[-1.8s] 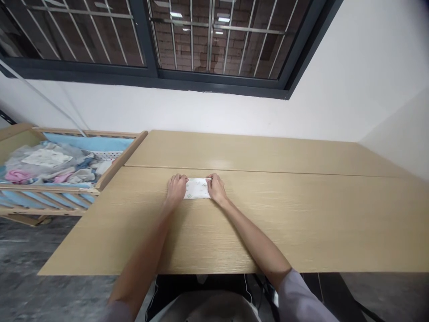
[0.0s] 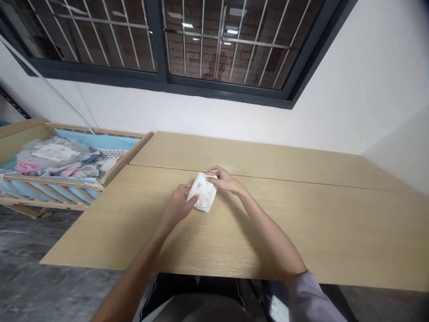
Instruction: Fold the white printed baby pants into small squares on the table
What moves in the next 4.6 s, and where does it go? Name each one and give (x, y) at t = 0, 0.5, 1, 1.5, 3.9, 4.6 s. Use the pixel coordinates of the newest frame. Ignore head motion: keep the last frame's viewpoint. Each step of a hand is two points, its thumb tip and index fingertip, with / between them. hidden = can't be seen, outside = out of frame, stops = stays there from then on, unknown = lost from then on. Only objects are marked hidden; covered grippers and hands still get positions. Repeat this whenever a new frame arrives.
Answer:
left hand: (196, 195)/(191, 188) (200, 200)/(193, 198) (218, 221)/(208, 211) (214, 219)/(205, 207) unknown
right hand: (207, 179)/(208, 171) (202, 186)/(203, 180) (197, 205)/(186, 195) (202, 198)/(192, 189) unknown

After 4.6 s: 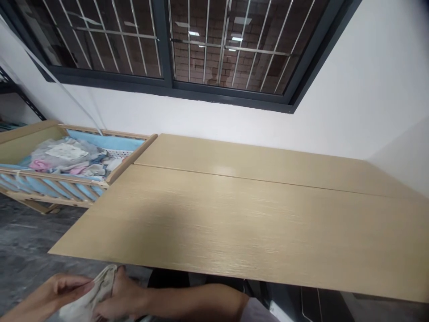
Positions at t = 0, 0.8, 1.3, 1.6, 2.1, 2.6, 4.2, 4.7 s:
white printed baby pants: hidden (129, 250) (203, 221) (203, 213) (203, 211) (202, 211) (184, 217) (186, 210)

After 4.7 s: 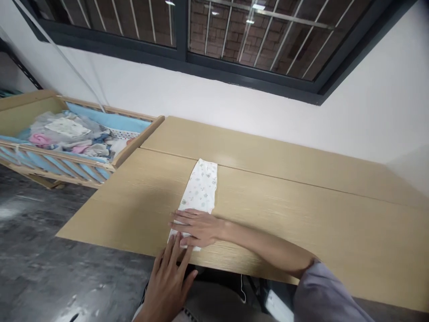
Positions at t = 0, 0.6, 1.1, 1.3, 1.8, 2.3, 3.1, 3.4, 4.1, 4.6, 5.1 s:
white printed baby pants: (197, 202) (196, 206) (197, 203) (198, 207) (204, 205) (203, 186) (203, 184) (203, 185) (203, 186) (204, 184) (208, 185)
left hand: (193, 268)/(193, 244) (191, 267)/(194, 244) (182, 255)/(186, 240) (180, 263)/(186, 251) (177, 246)/(192, 236) (197, 165)/(197, 166) (209, 219)/(201, 207) (206, 217)/(201, 204) (204, 214)/(202, 205) (191, 203)/(194, 200) (193, 194)/(193, 196)
right hand: (181, 244)/(170, 224) (200, 173)/(196, 164) (197, 222)/(190, 217) (199, 271)/(197, 252) (214, 250)/(204, 246) (213, 169)/(211, 167) (191, 203)/(181, 191) (193, 199)/(185, 189) (205, 179)/(202, 165) (213, 203)/(209, 200) (216, 195)/(213, 197)

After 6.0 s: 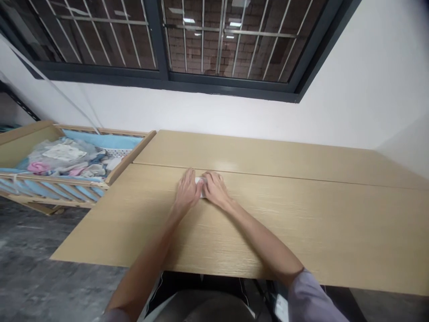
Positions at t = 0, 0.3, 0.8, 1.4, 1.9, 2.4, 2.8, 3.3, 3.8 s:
white printed baby pants: (200, 187) (199, 188) (200, 188) (200, 184) (201, 198) stops
left hand: (199, 181)/(194, 171) (201, 190)/(195, 177) (201, 196)/(195, 178) (190, 187)/(192, 184) (193, 203)/(190, 200) (214, 225)/(206, 214) (213, 226)/(208, 210) (202, 211)/(195, 201) (191, 202)/(188, 205)
right hand: (203, 183)/(201, 175) (201, 191)/(201, 179) (203, 197)/(203, 181) (207, 183)/(207, 170) (199, 189)/(202, 178) (191, 210)/(181, 199) (197, 201)/(187, 193) (202, 184)/(201, 172) (200, 192)/(199, 188)

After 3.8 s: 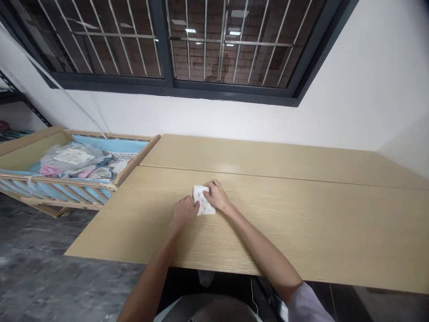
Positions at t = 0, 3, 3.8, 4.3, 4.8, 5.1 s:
white printed baby pants: (204, 200) (171, 241) (210, 208) stops
left hand: (196, 202)/(193, 205) (123, 207)/(119, 205) (200, 172)/(196, 168) (243, 217)/(231, 219) (256, 261)/(252, 265) (243, 245)/(236, 258)
right hand: (205, 192)/(204, 188) (204, 219)/(207, 207) (232, 175)/(231, 173) (232, 174)/(234, 175) (231, 175)/(233, 173) (228, 169)/(229, 166)

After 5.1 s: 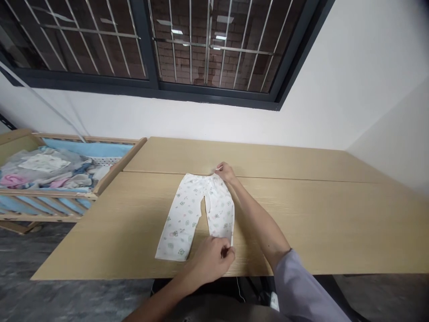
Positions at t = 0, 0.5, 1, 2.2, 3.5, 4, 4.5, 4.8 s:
white printed baby pants: (199, 214) (185, 218) (184, 220) (184, 218) (191, 221) (191, 197) stops
left hand: (232, 249)/(226, 263) (172, 254)/(165, 273) (153, 254)/(150, 264) (188, 275)/(190, 247) (172, 266)/(184, 258) (184, 179)/(185, 178) (186, 181)/(184, 178) (199, 217)/(185, 205)
right hand: (216, 172)/(218, 169) (191, 170)/(191, 166) (182, 172)/(183, 171) (189, 186)/(186, 177) (200, 264)/(192, 259) (199, 180)/(198, 179) (200, 181)/(198, 180) (187, 200)/(179, 186)

